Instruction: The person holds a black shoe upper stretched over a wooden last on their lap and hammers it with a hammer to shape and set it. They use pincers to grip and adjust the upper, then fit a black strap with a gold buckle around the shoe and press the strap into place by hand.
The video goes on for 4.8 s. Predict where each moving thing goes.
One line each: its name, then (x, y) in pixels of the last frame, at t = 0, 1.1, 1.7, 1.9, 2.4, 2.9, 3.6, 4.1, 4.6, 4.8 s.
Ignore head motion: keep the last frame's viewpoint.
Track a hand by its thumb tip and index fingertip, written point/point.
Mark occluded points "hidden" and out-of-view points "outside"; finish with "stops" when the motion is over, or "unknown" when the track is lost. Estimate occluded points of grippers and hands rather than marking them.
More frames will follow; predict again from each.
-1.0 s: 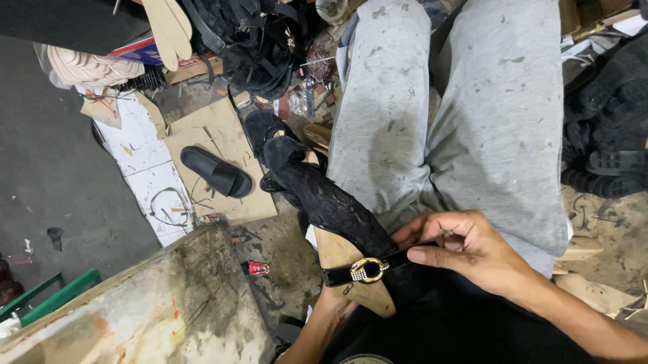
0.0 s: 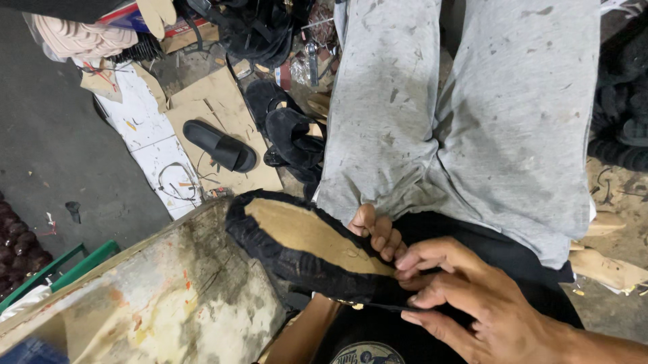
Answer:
black lace shoe upper on wooden last: (314, 248) (306, 247) (394, 187) (410, 176) (385, 160) (407, 190) (401, 154) (438, 146) (467, 121) (475, 120)
black strap with gold buckle: (356, 304) (354, 302) (422, 247) (425, 222) (399, 183) (426, 243) (415, 182) (453, 169) (467, 164) (474, 163)
left hand: (364, 231)/(365, 233) (363, 229)/(366, 234) (376, 218)/(374, 212) (384, 214)/(383, 212) (369, 196)/(369, 198) (382, 218)/(379, 219) (374, 190)/(375, 189) (401, 186)/(395, 191) (426, 168)/(413, 172) (433, 166)/(421, 172)
right hand: (415, 321)/(421, 306) (389, 282)/(391, 272) (444, 204)/(453, 200) (444, 196)/(454, 186) (430, 178)/(430, 165) (454, 208)/(459, 207) (453, 184)/(431, 180) (459, 161)/(441, 146) (508, 125)/(467, 127) (517, 125)/(462, 130)

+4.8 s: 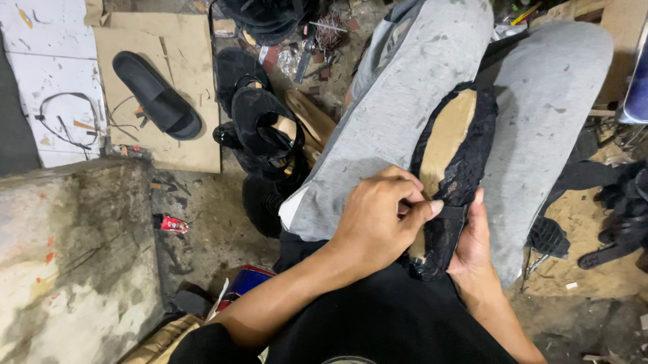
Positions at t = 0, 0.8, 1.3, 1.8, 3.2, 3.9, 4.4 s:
black lace shoe upper on wooden last: (452, 177) (465, 181) (452, 181) (448, 184) (345, 113) (396, 106) (392, 126)
black strap with gold buckle: (454, 212) (468, 217) (453, 218) (456, 222) (369, 129) (400, 179) (385, 183)
left hand: (440, 206)/(421, 207) (451, 213)/(431, 214) (435, 216)/(421, 215) (446, 218)/(406, 167) (390, 167)/(350, 134) (388, 187)/(337, 100) (387, 206)/(361, 126)
right hand: (482, 192)/(438, 180) (489, 197)/(442, 187) (478, 195)/(437, 183) (475, 199)/(432, 186) (407, 162)/(391, 143) (445, 181)/(455, 194) (428, 189)/(433, 198)

